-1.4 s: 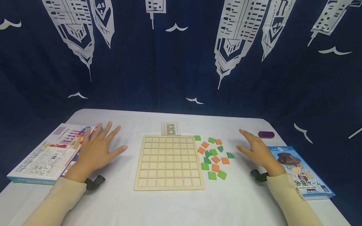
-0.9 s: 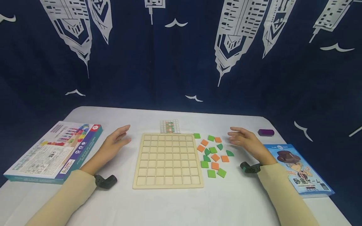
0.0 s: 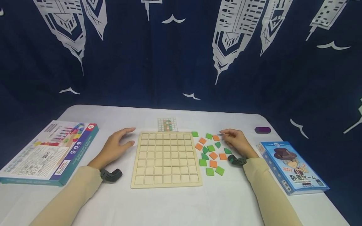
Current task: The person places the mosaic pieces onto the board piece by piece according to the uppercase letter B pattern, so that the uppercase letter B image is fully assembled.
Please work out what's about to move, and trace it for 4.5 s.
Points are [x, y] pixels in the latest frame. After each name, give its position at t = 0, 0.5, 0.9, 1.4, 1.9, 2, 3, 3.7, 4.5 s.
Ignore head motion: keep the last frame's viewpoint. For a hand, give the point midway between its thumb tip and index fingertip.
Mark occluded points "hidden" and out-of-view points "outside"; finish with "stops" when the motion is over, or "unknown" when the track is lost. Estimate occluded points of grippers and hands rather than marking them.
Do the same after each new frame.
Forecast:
orange square tile: [216, 137] [216, 137] [216, 138] [216, 136] [215, 133] [213, 134] [191, 132] [178, 133] [164, 135]
left hand: [138, 135] [142, 141] stops
right hand: [226, 135] [223, 139] [223, 139] [223, 137] [221, 135] [219, 135] [197, 134] [183, 134] [170, 136]

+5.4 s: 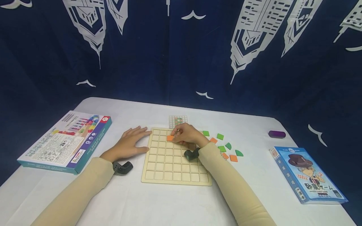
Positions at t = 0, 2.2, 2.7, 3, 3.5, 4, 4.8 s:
light green square tile: [206, 133] [206, 133] [206, 133] [206, 133] [207, 133] [205, 130] [191, 129]
right hand: [176, 139] [215, 129] [213, 133] [213, 134] [213, 134] [211, 131] [197, 130]

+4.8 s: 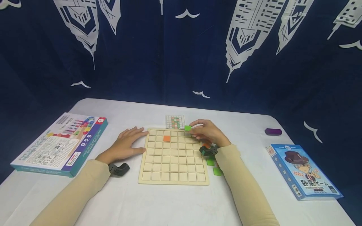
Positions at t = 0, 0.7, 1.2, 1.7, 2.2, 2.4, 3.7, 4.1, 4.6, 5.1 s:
light green square tile: [188, 128] [178, 131] [176, 135] [175, 139] stops
right hand: [193, 129] [184, 133] [182, 136] [181, 140] [180, 139] [181, 137] [224, 135] [228, 136] [230, 139] [229, 144]

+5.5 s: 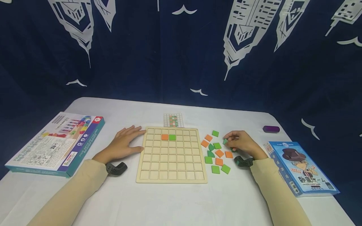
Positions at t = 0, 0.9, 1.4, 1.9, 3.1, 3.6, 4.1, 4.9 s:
dark green quarter-circle tile: [225, 141] [225, 134] [210, 135] [196, 134] [179, 137] stops
right hand: [228, 143] [227, 136] [215, 135] [202, 135] [184, 136] [183, 137] [183, 138] [192, 132]

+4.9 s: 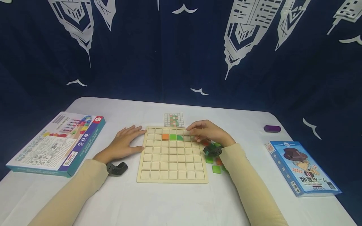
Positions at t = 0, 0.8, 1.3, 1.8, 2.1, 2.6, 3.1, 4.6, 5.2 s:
light green square tile: [216, 133] [216, 133] [216, 133] [216, 133] [216, 133] [214, 133] [215, 132] [196, 123] [184, 126]
right hand: [192, 132] [221, 124] [221, 128] [221, 132] [221, 133] [220, 134] [221, 133] [202, 125] [190, 128]

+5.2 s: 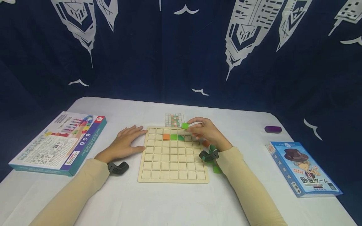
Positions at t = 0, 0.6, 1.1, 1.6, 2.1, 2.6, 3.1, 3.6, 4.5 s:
light green square tile: [185, 126] [174, 133] [170, 137] [168, 142] stops
right hand: [191, 128] [180, 134] [175, 139] [174, 143] [172, 144] [173, 143] [183, 135] [200, 130] [217, 128]

